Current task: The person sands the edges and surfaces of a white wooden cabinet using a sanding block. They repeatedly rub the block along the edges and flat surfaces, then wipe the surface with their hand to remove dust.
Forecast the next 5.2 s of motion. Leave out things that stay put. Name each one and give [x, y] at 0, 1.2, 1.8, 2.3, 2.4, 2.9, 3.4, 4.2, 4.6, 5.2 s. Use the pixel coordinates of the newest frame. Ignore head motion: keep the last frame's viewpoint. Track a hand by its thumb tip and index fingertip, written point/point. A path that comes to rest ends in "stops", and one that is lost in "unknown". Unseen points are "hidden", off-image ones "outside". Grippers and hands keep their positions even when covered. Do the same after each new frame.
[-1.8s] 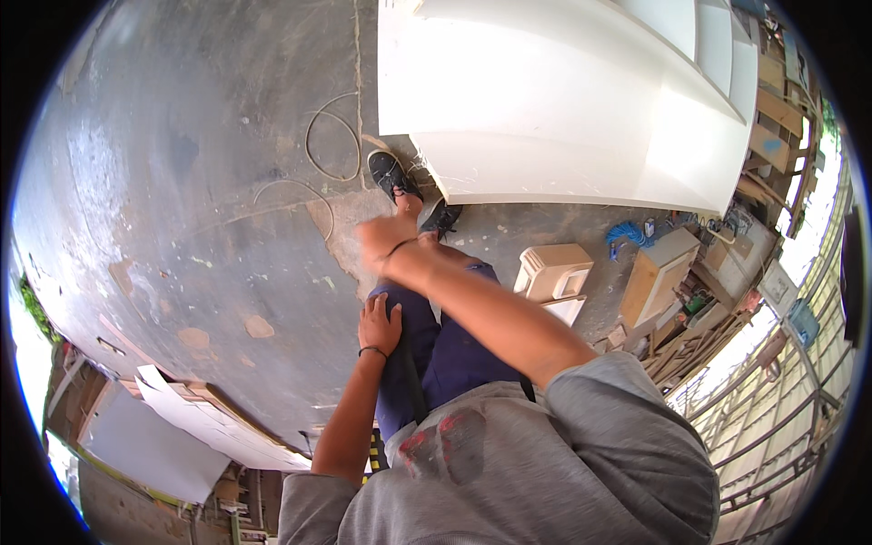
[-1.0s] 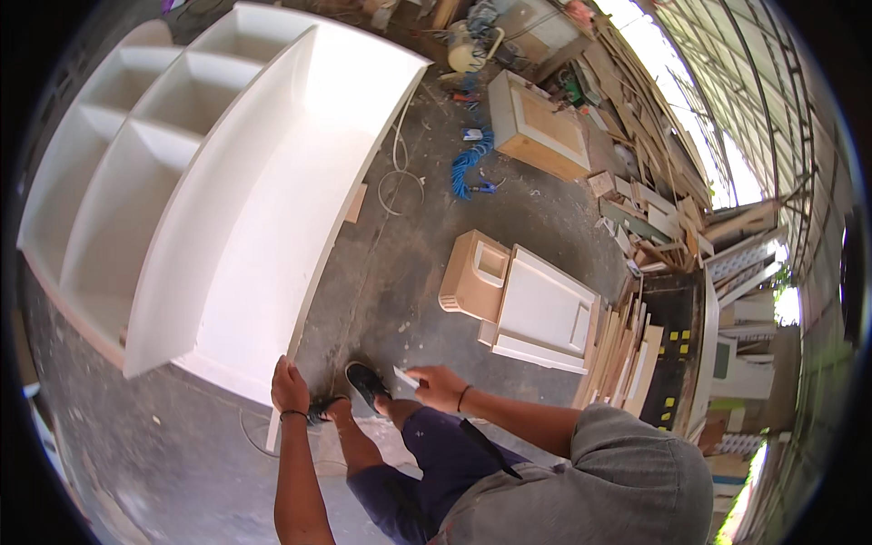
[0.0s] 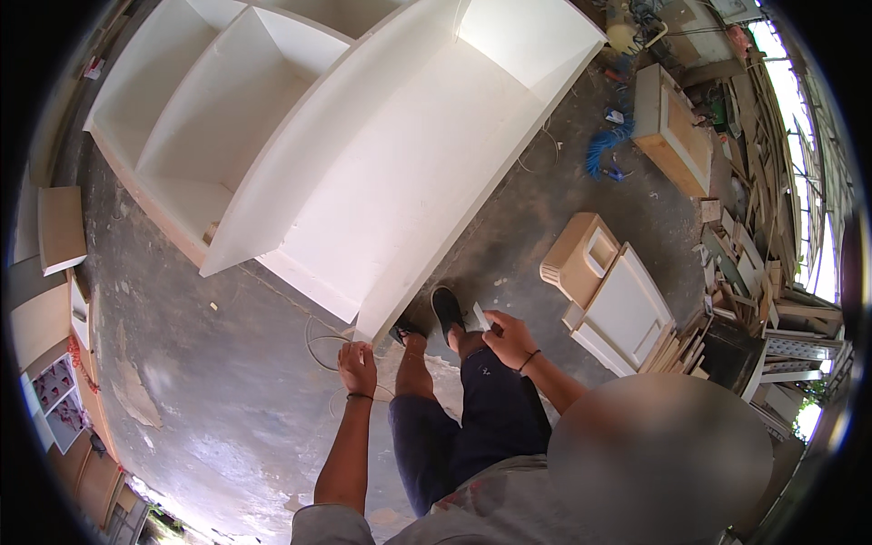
small metal blade: [482, 317] [391, 317] [396, 310] [400, 306] [405, 298] [430, 260] [337, 397] [519, 293] [536, 258] [427, 259]
left hand: [368, 346]/[367, 346] [368, 369]/[359, 362] [362, 391]/[358, 385] [441, 432]/[440, 429] [438, 429]/[437, 426] [432, 429]/[430, 426] [385, 413]/[361, 404] [464, 224]/[456, 210] [403, 304]/[396, 295] [355, 392]/[349, 386]
right hand: [488, 333]/[485, 314] [412, 308]/[401, 303] [390, 345]/[383, 337] [410, 315]/[398, 302] [377, 382]/[371, 376] [436, 277]/[419, 260] [355, 397]/[341, 389] [517, 303]/[515, 289] [535, 267]/[533, 252] [439, 270]/[430, 261]

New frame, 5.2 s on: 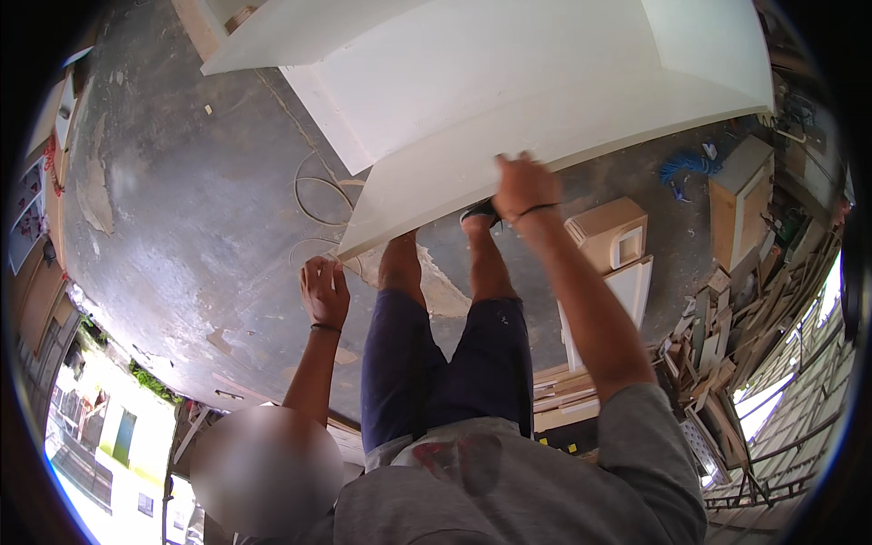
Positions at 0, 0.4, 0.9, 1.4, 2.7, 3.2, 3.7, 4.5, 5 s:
small metal blade: [499, 163] [444, 188] [378, 222] [525, 254] [618, 252] [640, 191] [675, 150] [723, 97] [713, 94]
thin curled strip of white edge banding: hidden hidden hidden hidden [690, 102] [690, 102] [690, 102] [706, 94] [698, 106]
left hand: [338, 269]/[334, 258] [351, 271]/[345, 259] [338, 251]/[339, 259] [436, 203]/[436, 181] [588, 116]/[577, 101] [637, 118]/[624, 102] [722, 96]/[720, 85] [723, 90]/[719, 75] [725, 90]/[720, 77]
right hand: [507, 183]/[499, 166] [548, 163]/[547, 155] [395, 239]/[387, 220] [514, 268]/[519, 253] [613, 260]/[610, 257] [639, 193]/[635, 191] [674, 151]/[675, 149] [719, 85]/[716, 85] [714, 86]/[713, 88]

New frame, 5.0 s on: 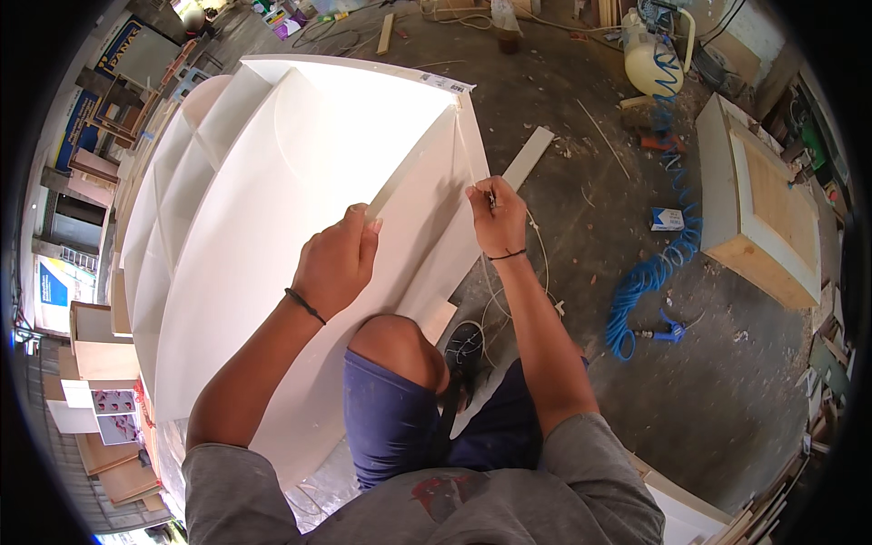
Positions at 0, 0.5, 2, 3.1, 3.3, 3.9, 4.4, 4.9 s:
small metal blade: [490, 199] [503, 161] [611, 247] [444, 79] hidden hidden hidden hidden
thin curled strip of white edge banding: [507, 238] [505, 250] [538, 267] stops
left hand: [376, 224]/[364, 214] [376, 222]/[367, 213] [463, 151]/[445, 152] [471, 137]/[445, 152] [470, 133]/[444, 149] [466, 126]/[449, 137] [471, 125]/[451, 135] [470, 120]/[456, 136]
right hand: [473, 190]/[480, 193] [495, 160]/[502, 158] [617, 264]/[612, 253] [484, 90]/[484, 91] [479, 93]/[482, 93] [464, 105]/[472, 103] stops

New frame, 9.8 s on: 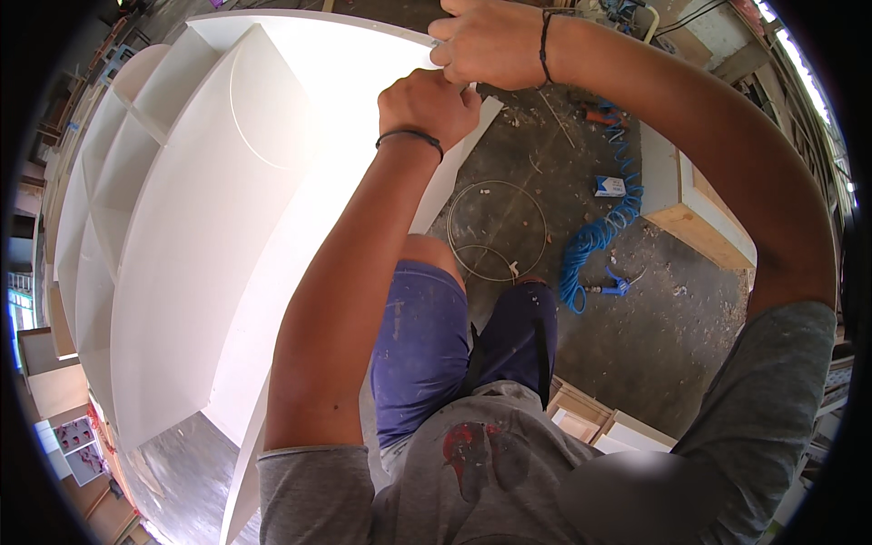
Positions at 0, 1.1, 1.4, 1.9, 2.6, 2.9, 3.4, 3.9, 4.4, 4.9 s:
small metal blade: hidden hidden hidden hidden [601, 295] [527, 265] [483, 258] [476, 190] [382, 200] [470, 76]
left hand: [465, 91]/[445, 99] [464, 99]/[448, 101] [467, 96]/[446, 104] [466, 100]/[444, 103] [459, 92]/[436, 96] [360, 215]/[354, 195] [358, 216]/[348, 192] [363, 219]/[352, 206] [357, 229]/[337, 223] [357, 226]/[339, 225]
right hand: [474, 77]/[478, 74] [470, 81]/[477, 77] [473, 82]/[477, 80] [473, 77]/[477, 72] [603, 290]/[607, 280] [531, 283]/[532, 270] [486, 259]/[481, 253] [468, 205]/[459, 194] [397, 211]/[409, 208] [479, 90]/[488, 97]

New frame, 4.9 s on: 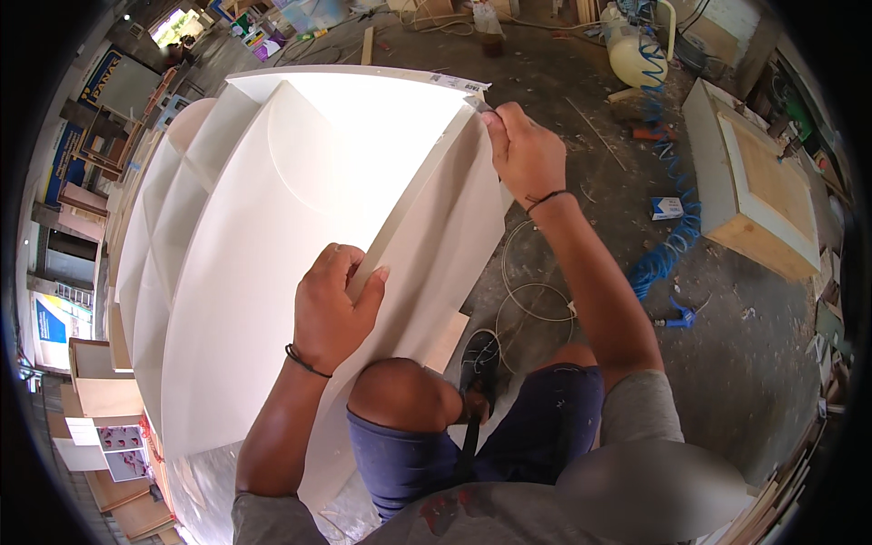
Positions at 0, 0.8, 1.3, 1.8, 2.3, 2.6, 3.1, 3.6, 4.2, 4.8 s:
small metal blade: [478, 106] [459, 121] [472, 105] [454, 137] [455, 132] [448, 130] [474, 109] [478, 113] [449, 132] [456, 127]
right hand: [489, 119]/[502, 126] [469, 129]/[484, 135] [479, 122]/[490, 126] [461, 148]/[474, 149] [458, 136]/[473, 140] [459, 134]/[471, 138] [482, 119]/[498, 127] [481, 125]/[498, 136] [456, 140]/[470, 142] [467, 129]/[478, 133]

